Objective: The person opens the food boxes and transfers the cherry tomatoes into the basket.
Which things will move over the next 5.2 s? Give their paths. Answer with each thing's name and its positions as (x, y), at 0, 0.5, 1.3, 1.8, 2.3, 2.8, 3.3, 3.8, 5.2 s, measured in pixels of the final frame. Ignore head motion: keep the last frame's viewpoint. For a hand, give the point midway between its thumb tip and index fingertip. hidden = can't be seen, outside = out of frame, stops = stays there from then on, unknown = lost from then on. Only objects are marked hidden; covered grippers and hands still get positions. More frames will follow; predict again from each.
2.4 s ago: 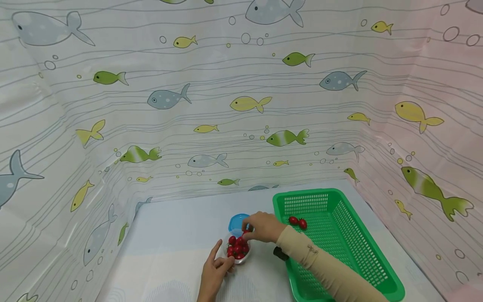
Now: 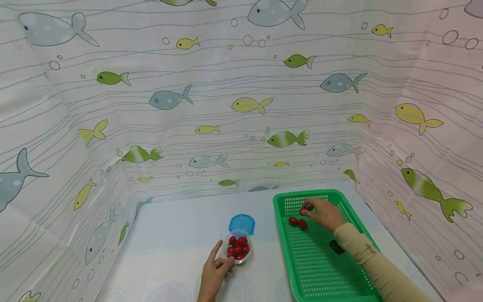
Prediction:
red cherry tomato: (306, 207) (309, 213) (310, 219) (312, 222) stops
right hand: (298, 212) (304, 215) (304, 221) (305, 219) (294, 205) (273, 203) (255, 209) (246, 218) (232, 236)

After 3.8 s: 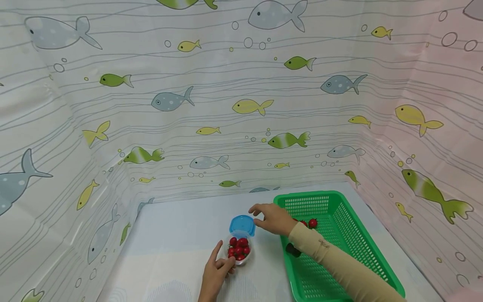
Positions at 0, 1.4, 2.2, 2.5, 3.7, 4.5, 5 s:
red cherry tomato: (242, 242) (242, 242) (242, 242) (242, 242) (243, 241) (244, 240) (243, 231)
right hand: (247, 219) (232, 237) (233, 244) (236, 245) (237, 249) (236, 246) (235, 238)

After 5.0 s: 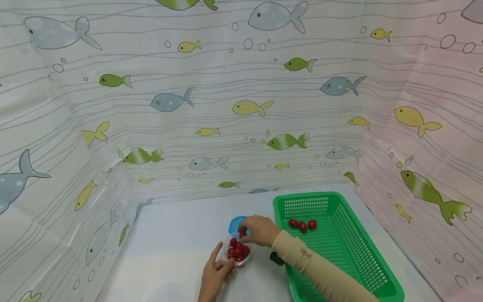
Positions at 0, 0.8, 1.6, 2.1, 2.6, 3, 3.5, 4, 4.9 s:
red cherry tomato: (243, 232) (251, 222) (270, 211) (286, 209) (300, 209) (308, 207) (314, 209) (316, 212) hidden
right hand: (235, 239) (243, 225) (263, 214) (279, 212) (293, 211) (300, 210) (308, 212) (307, 214) (309, 218)

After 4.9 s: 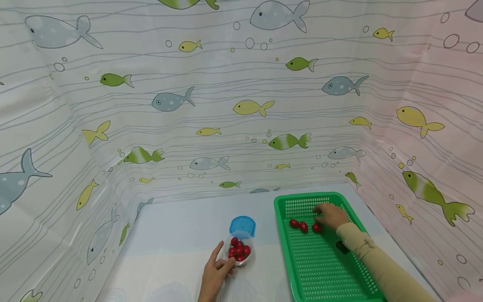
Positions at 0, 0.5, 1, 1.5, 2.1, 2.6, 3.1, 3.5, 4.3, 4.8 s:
right hand: (310, 218) (301, 215) (281, 213) (263, 221) (244, 225) (232, 233) (230, 246) (231, 253) (232, 255) (229, 252)

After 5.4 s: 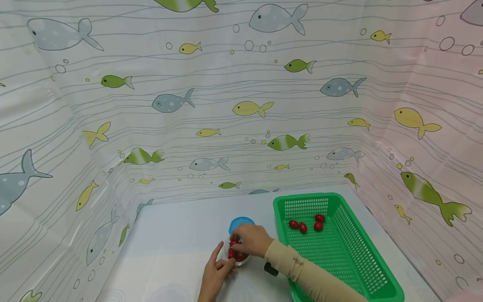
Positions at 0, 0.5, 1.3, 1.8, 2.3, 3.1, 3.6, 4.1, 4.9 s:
red cherry tomato: (236, 239) (241, 232) (251, 221) (268, 210) (284, 207) (298, 209) (306, 211) (307, 216) (306, 218)
right hand: (227, 246) (232, 239) (245, 224) (261, 215) (277, 210) (292, 212) (298, 216) (301, 219) (280, 214)

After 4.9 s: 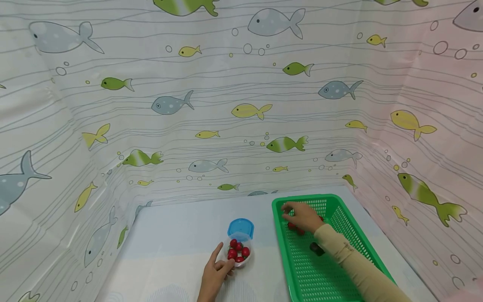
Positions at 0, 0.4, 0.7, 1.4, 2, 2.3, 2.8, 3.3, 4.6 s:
red cherry tomato: (233, 243) (233, 243) (233, 243) (233, 243) (233, 243) (233, 243) (234, 244) (234, 244) (267, 206)
right hand: (278, 215) (264, 216) (249, 219) (226, 238) (223, 246) (224, 248) (227, 250) (227, 249) (259, 209)

